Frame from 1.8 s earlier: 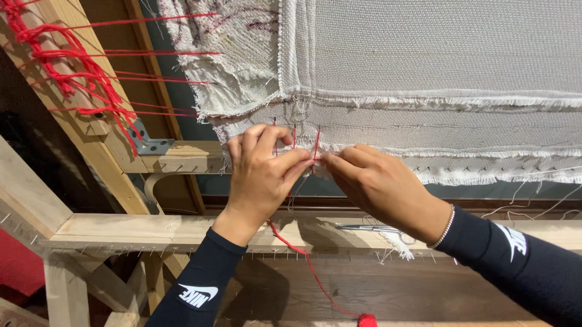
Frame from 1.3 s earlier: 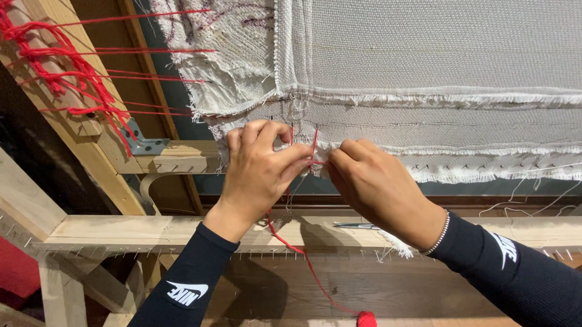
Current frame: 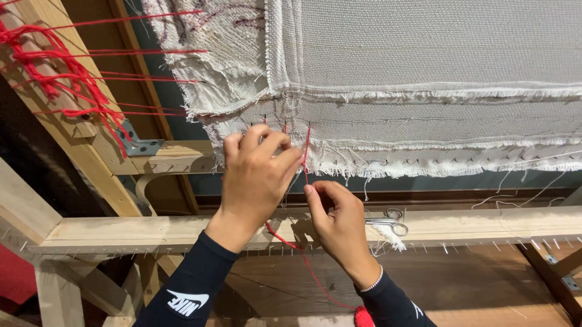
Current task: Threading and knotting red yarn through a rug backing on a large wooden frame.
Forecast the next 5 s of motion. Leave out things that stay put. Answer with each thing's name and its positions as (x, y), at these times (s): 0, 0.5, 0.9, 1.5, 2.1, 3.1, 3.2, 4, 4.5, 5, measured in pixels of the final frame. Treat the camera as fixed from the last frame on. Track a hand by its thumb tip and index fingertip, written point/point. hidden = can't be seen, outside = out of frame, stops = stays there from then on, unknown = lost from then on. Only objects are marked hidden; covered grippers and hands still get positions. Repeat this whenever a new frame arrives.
short piece of red yarn: (305, 162) (306, 165) (307, 167) (309, 169) stops
left hand: (302, 162)/(298, 156) (295, 172)/(297, 162) (293, 182)/(295, 177) (309, 179)/(306, 177) (308, 181)/(311, 179) (308, 182)/(313, 180) (308, 181)/(313, 179) (309, 181)/(315, 180) (304, 181)/(311, 182) (304, 182)/(307, 180)
right hand: (308, 189)/(312, 190) (312, 192)/(312, 199) (315, 195)/(314, 204) (324, 199)/(316, 210) (315, 202)/(311, 206) (318, 189)/(322, 183) (319, 189)/(323, 182) (322, 185)/(316, 183) (323, 183)/(316, 183) (318, 178)/(313, 187)

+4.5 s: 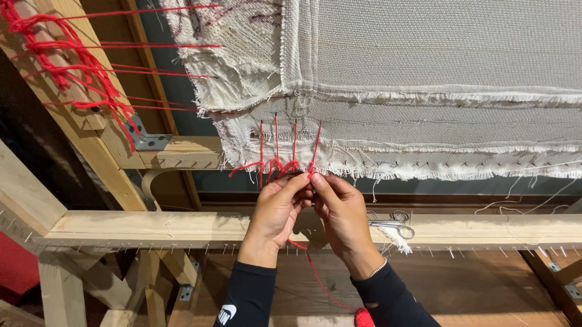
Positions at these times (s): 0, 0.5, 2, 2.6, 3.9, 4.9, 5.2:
left hand: (301, 177)/(307, 178) (301, 178)/(303, 176) (300, 172)/(301, 181) (302, 176)/(305, 182) (301, 177)/(303, 179) (298, 176)/(294, 171) (294, 166)/(290, 163)

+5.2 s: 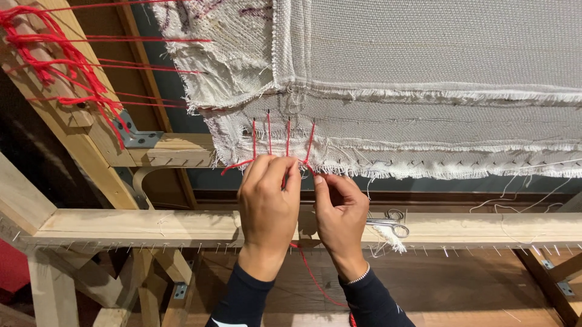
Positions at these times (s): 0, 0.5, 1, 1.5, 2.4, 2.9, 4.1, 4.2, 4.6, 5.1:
left hand: (296, 165)/(292, 161) (291, 159)/(287, 155) (301, 166)/(298, 159) (300, 166)/(296, 162) (301, 161)/(293, 158) (289, 173)/(297, 163) (302, 176)/(302, 168) (301, 178)/(300, 171) (299, 180)/(298, 173) (295, 176)/(295, 166)
right hand: (318, 180)/(317, 180) (316, 180)/(313, 182) (311, 186)/(305, 186) (311, 181)/(302, 191) (311, 190)/(309, 186) (310, 186)/(314, 178) (310, 184)/(315, 170) (311, 184)/(317, 169) (314, 178)/(315, 161) (306, 180)/(303, 160)

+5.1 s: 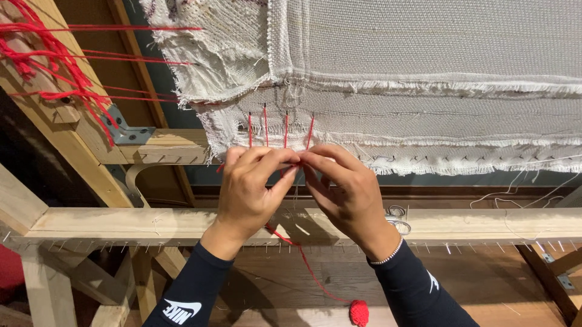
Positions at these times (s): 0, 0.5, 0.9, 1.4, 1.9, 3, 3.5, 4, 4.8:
short piece of red yarn: (302, 161) (306, 157) (306, 159) (304, 159) (305, 159) (306, 162) (311, 160) (323, 158) (400, 157)
left hand: (296, 169)/(295, 159) (296, 170)/(295, 159) (298, 173)/(294, 164) (294, 170)/(290, 158) (299, 169)/(292, 164) (298, 159)/(293, 153) (292, 157)/(297, 142) (308, 157)/(297, 137) (427, 165)/(419, 152)
right hand: (307, 174)/(304, 154) (307, 171)/(307, 154) (305, 174)/(304, 154) (307, 170)/(309, 153) (302, 176)/(309, 158) (312, 186)/(315, 186) (311, 191)/(316, 188) (317, 195)/(326, 194) outside/(541, 121)

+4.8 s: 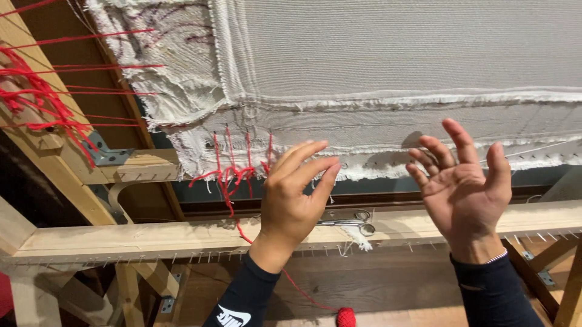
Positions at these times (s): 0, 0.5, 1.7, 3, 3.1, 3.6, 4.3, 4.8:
small silver scissors: (344, 223) (344, 223) (344, 206) (396, 189) (396, 181) (335, 161) (325, 156) (311, 164)
long red yarn strand attached to a ball: (283, 271) (283, 271) (271, 252) (288, 242) (281, 247) (284, 251) (282, 246) (281, 244)
left hand: (337, 167)/(332, 157) (341, 189)/(337, 186) (253, 239)/(251, 233) (295, 170)/(299, 158) (295, 174)/(297, 163) (297, 172)/(287, 135) (277, 163)/(271, 137) (279, 165)/(274, 142)
right hand: (495, 146)/(445, 125) (402, 190)/(388, 190) (361, 218)/(360, 199) (372, 196)/(354, 174) (372, 185)/(354, 166) (311, 152)/(311, 138) (304, 156)/(301, 133) (304, 159)/(294, 134)

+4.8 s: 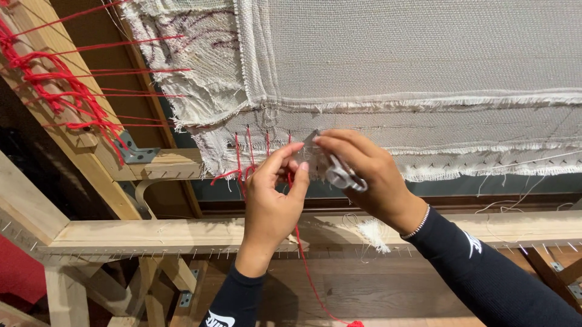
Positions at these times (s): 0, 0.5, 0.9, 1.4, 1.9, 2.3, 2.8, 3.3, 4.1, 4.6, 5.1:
small silver scissors: (336, 166) (336, 174) (333, 164) (338, 161) (345, 169) (352, 167) (357, 167) (363, 170) (351, 169) (345, 177) (338, 183)
long red yarn strand attached to a ball: (300, 245) (302, 246) (305, 246) (306, 240) (306, 237) (306, 236) (310, 232) (312, 232) (307, 227) (303, 231) (300, 231)
left hand: (305, 166)/(300, 144) (311, 164)/(308, 134) (309, 147)/(305, 134) (316, 133)/(306, 137) (316, 127)/(308, 129) (317, 127)/(308, 125) (319, 128)/(308, 124) (312, 129)/(307, 131) (301, 130)/(304, 125) (317, 139)/(319, 139) (310, 133)/(316, 135)
right hand: (329, 161)/(322, 136) (335, 179)/(319, 148) (333, 171)/(317, 140) (332, 160)/(326, 136) (333, 161)/(325, 141) (335, 161)/(328, 142) (337, 159)/(332, 144) (343, 158)/(337, 141) (334, 167)/(327, 153) (330, 150)/(328, 138) (322, 157)/(318, 138)

